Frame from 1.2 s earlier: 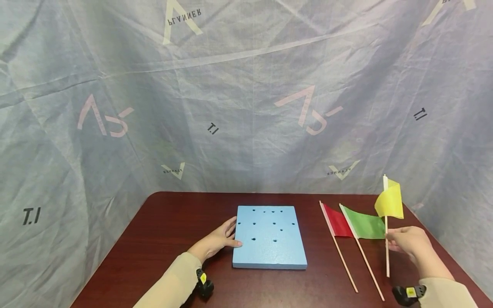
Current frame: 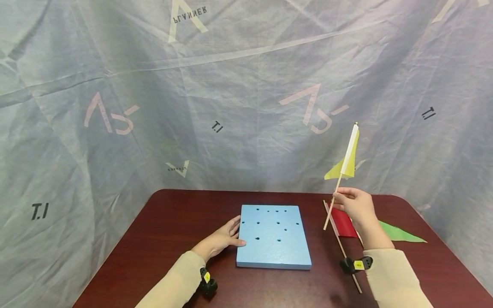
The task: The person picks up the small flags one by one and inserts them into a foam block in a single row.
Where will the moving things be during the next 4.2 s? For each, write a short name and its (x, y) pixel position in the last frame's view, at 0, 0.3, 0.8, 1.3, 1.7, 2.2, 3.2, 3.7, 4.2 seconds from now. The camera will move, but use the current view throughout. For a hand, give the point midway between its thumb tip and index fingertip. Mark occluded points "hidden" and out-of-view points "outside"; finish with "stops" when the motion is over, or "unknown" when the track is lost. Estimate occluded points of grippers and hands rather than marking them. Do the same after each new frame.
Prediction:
small yellow flag: (344, 169) (334, 164) (317, 162) (304, 163) (296, 167) (295, 170) (287, 173) stops
right hand: (336, 193) (326, 190) (309, 188) (297, 188) (289, 192) (287, 195) (281, 199) (284, 197) (289, 197)

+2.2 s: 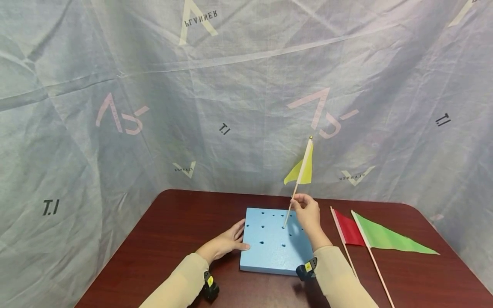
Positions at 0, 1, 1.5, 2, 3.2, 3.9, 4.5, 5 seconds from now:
small green flag: (375, 238) (375, 238) (375, 238) (375, 238) (375, 238) (375, 238) (375, 238) (399, 250)
right hand: (293, 200) (287, 204) (290, 202) (295, 201) (330, 205) (354, 229) (367, 251) (372, 258)

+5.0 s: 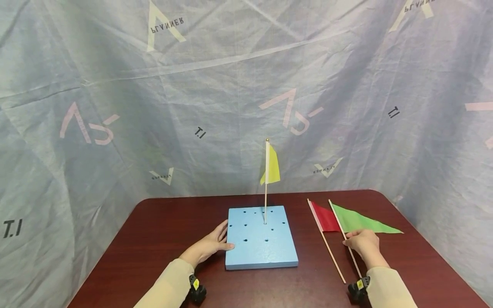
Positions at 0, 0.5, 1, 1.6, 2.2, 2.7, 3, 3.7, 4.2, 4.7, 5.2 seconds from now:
small green flag: (353, 222) (352, 223) (340, 215) (329, 204) (313, 195) (294, 187) (285, 183) (264, 176) (253, 170) (245, 167) (239, 168)
right hand: (346, 242) (349, 241) (347, 234) (341, 225) (322, 217) (302, 207) (293, 202) (271, 192) (259, 187) (251, 184) (246, 184)

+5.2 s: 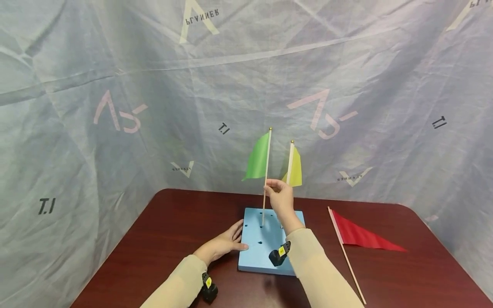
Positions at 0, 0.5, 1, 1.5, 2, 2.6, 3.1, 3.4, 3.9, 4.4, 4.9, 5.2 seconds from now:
right hand: (265, 185) (266, 188) (267, 191) (266, 194) (270, 189) (278, 188) (289, 192) (300, 197) (328, 216) (341, 236) (347, 250) (346, 255)

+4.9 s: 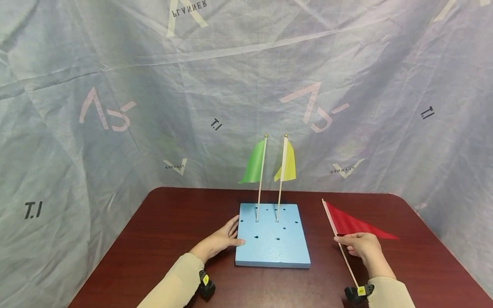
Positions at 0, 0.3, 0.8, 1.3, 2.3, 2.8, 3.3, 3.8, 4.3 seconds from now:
small red flag: (344, 224) (344, 224) (350, 227) (352, 225) (334, 208) (325, 194) (312, 182) (297, 176) (289, 173)
right hand: (341, 240) (340, 245) (343, 249) (346, 247) (337, 231) (329, 220) (309, 209) (287, 199) (276, 196)

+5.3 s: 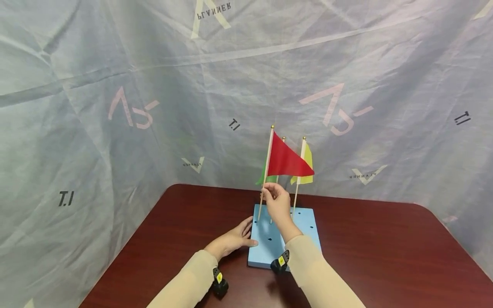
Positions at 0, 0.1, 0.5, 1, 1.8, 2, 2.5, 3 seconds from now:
small red flag: (277, 165) (275, 166) (269, 169) (261, 171) (254, 171) stops
right hand: (263, 188) (261, 189) (256, 191) (253, 193) (248, 196) (248, 196) (255, 197) unknown

